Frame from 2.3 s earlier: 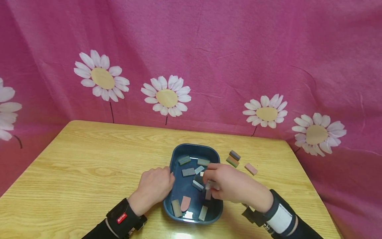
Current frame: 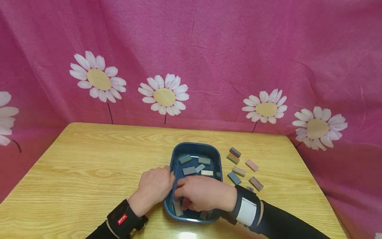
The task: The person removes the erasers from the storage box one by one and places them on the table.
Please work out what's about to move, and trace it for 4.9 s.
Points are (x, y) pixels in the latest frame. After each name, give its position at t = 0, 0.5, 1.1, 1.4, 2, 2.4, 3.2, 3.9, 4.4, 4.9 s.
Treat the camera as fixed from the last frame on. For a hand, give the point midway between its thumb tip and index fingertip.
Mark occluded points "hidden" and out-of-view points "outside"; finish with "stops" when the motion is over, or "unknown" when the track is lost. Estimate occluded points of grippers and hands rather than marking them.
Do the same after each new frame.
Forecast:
tan and green eraser: (178, 208) (178, 210) (205, 201) (219, 197) hidden hidden hidden (268, 208) stops
left hand: (174, 174) (173, 174) (174, 173) (174, 174) (174, 174) (174, 173) (174, 173) (175, 168) (192, 171) (209, 184)
right hand: (185, 200) (182, 209) (192, 200) (216, 197) (252, 213) (257, 217) (230, 180) (220, 177) stops

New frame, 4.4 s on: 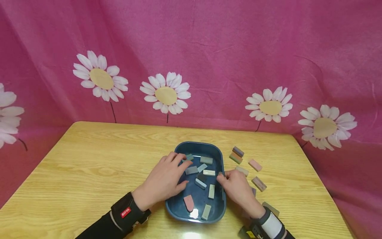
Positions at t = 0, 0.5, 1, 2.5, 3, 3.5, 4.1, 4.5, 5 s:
light blue eraser: (201, 184) (201, 184) hidden (163, 148) (147, 162) (142, 165) stops
left hand: (193, 170) (211, 184) (207, 189) (166, 149) (151, 161) (158, 153) (199, 186) (200, 205) (200, 208)

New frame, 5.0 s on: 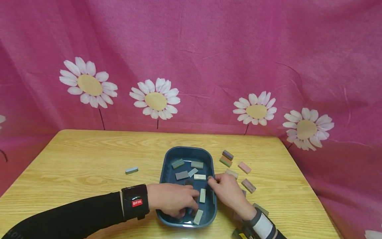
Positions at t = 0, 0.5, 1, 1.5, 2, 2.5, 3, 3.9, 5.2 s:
pink rounded eraser: (181, 212) (184, 194) hidden hidden hidden hidden hidden (135, 183) (135, 183)
pale gray-green eraser: (198, 216) (198, 216) (198, 216) (198, 216) (198, 216) (198, 216) (198, 216) (195, 219) (177, 182)
left hand: (191, 211) (187, 195) (157, 168) (147, 182) (151, 175) (185, 182) (203, 212) (195, 216) (181, 185)

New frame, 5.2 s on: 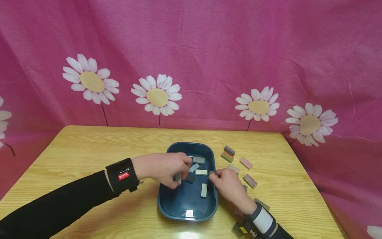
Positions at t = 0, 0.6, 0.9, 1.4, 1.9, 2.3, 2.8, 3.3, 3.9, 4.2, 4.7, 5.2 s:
pale gray-green eraser: (178, 178) (153, 164) stops
off-white eraser: (204, 190) (204, 190) (204, 190) (204, 190) (204, 190) (204, 190) (203, 192) (198, 194) (194, 192) (184, 168) (152, 153) (158, 160)
left hand: (182, 180) (158, 164) (157, 167) (163, 156) (189, 167) (204, 189) (204, 196) (199, 197) (195, 193) (186, 171) (158, 154) (163, 162)

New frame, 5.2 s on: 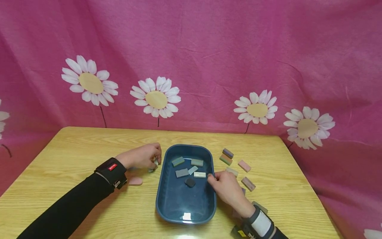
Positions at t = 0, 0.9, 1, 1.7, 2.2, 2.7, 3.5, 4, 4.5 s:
white printed eraser: (200, 175) (200, 175) (200, 175) (200, 175) hidden hidden (161, 146) (144, 156) (142, 156)
left hand: (162, 164) (188, 156) (193, 164) (201, 184) (198, 186) (195, 186) (166, 148) (148, 155) unknown

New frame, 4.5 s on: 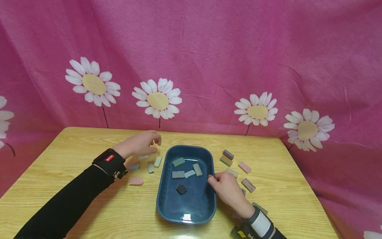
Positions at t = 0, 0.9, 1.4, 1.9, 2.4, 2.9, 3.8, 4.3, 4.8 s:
black eraser: (181, 189) (187, 191) (189, 192) (185, 192) (175, 171) (145, 155) (126, 157) (123, 160) hidden

